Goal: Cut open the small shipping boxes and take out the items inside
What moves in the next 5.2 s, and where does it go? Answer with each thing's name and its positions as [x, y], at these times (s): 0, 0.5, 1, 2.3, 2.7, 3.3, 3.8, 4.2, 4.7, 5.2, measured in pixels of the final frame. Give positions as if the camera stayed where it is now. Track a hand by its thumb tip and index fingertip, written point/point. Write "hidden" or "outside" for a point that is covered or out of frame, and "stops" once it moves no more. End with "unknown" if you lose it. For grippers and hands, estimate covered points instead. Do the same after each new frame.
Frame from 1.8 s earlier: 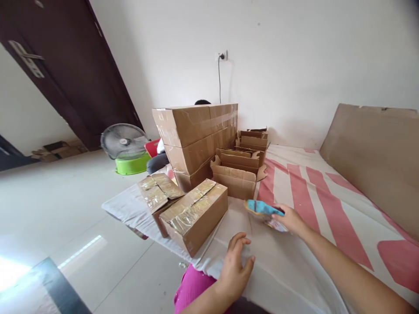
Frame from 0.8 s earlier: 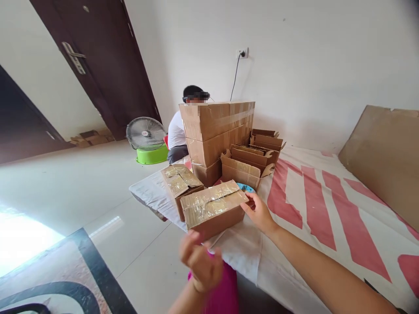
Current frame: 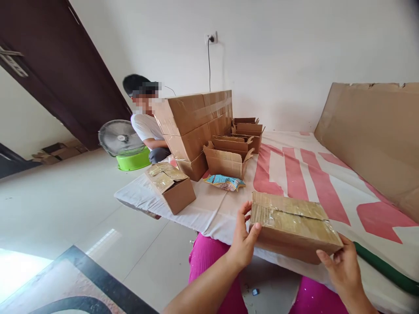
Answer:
small taped cardboard box: [172, 186] [167, 190] [202, 206] stops
green utility knife: [386, 270] [386, 270] [386, 270] [297, 213] [394, 229] [375, 263] stops
left hand: [256, 221]/[250, 203] [167, 198]/[166, 192] [183, 224]/[191, 218] [256, 232]/[265, 226] [256, 225]/[256, 213] [259, 220]/[258, 208] [259, 219]/[255, 203] [263, 222]/[263, 227] [262, 213]/[263, 219] [262, 213]/[264, 217]
right hand: [319, 246]/[329, 232] [308, 247]/[312, 234] [308, 248]/[312, 233] [307, 213]/[292, 211] [409, 230]/[391, 220] [348, 215]/[339, 209] [302, 210]/[293, 201] [304, 209]/[293, 203] [299, 218]/[295, 225] [323, 244]/[324, 252]

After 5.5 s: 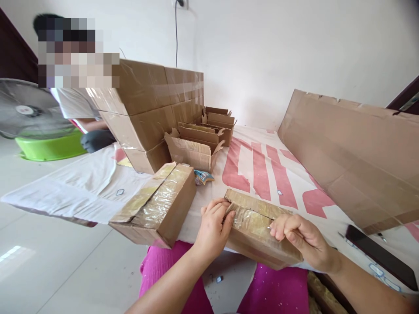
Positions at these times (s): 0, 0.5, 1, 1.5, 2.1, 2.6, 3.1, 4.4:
small taped cardboard box: [259, 229] [264, 231] [265, 235] [269, 232] [280, 229] [274, 228] [232, 212] [277, 235]
left hand: [231, 211]/[234, 215] [230, 226]/[234, 222] [223, 239]/[234, 247] [228, 246]/[237, 245] [277, 238]/[265, 232] [239, 215]/[236, 210] [206, 202]/[206, 197] [246, 225]/[239, 212]
right hand: [290, 237]/[284, 244] [316, 214]/[316, 211] [317, 235]/[314, 231] [287, 222]/[283, 209] [291, 220]/[288, 195] [302, 223]/[298, 218] [320, 211]/[310, 205] [272, 225]/[268, 219]

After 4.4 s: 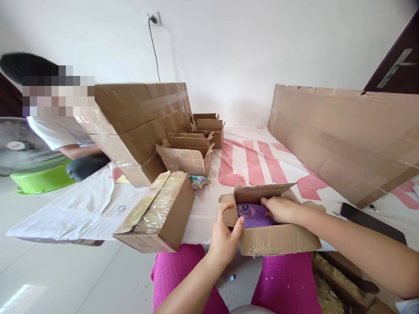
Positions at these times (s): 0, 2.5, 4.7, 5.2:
small taped cardboard box: [272, 222] [221, 191] [216, 185] [212, 187]
purple tissue pack: [254, 215] [263, 179] [235, 205] [235, 205]
right hand: [267, 214]/[264, 209] [265, 175]/[270, 173] [230, 174]/[230, 176] [225, 181]/[224, 180]

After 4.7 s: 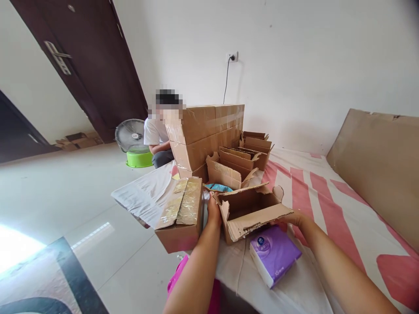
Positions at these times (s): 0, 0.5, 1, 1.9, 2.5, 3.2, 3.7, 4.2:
small taped cardboard box: [252, 214] [248, 214] [236, 208] [236, 199] [235, 202] [234, 196] [235, 176] [234, 169]
purple tissue pack: [275, 254] [275, 254] [275, 254] [271, 255] [272, 239] [272, 239] [272, 239] [269, 257]
open empty cardboard box: [236, 160] [236, 160] [236, 160] [236, 160] [239, 156] [247, 157] [245, 147] [248, 146]
left hand: [214, 190]/[222, 191] [210, 195]/[216, 194] [235, 237]/[225, 221] [236, 209]/[220, 198] [233, 217]/[216, 204] [239, 216]/[225, 194] [244, 190]/[229, 175] [240, 190]/[232, 183]
right hand: [270, 206]/[270, 208] [264, 214]/[262, 210] [254, 211]/[254, 210] [282, 242]/[280, 225] [257, 164]/[261, 152] [245, 157]/[248, 156] [256, 148]/[257, 143] [294, 277]/[267, 227]

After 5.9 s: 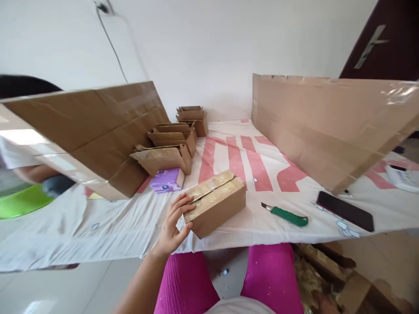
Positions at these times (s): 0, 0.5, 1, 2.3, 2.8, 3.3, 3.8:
left hand: [193, 221]/[195, 209] [196, 218]/[195, 207] [194, 218]/[195, 207] [197, 222]/[194, 207] [198, 223]/[186, 206] [189, 223]/[179, 208] [185, 217]/[190, 210]

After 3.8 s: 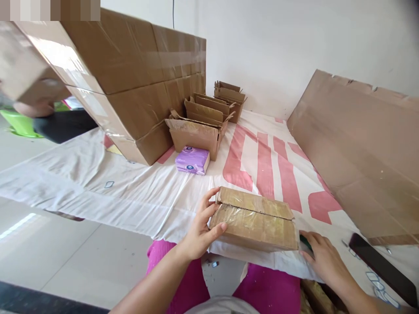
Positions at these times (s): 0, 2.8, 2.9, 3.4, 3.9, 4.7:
small taped cardboard box: [254, 221] [257, 225] [255, 225] [258, 226] [258, 235] [256, 237]
green utility knife: [306, 245] [293, 215] [279, 216] [300, 223] [329, 235] hidden
left hand: [226, 223]/[228, 214] [224, 221]/[228, 218] [223, 221]/[227, 217] [223, 222]/[229, 216] [226, 236]/[227, 237] [224, 241]/[225, 242]
right hand: [304, 244]/[299, 232] [313, 221]/[284, 209] [302, 221]/[274, 211] [315, 229]/[289, 220] [330, 237]/[314, 220] [299, 228]/[293, 220]

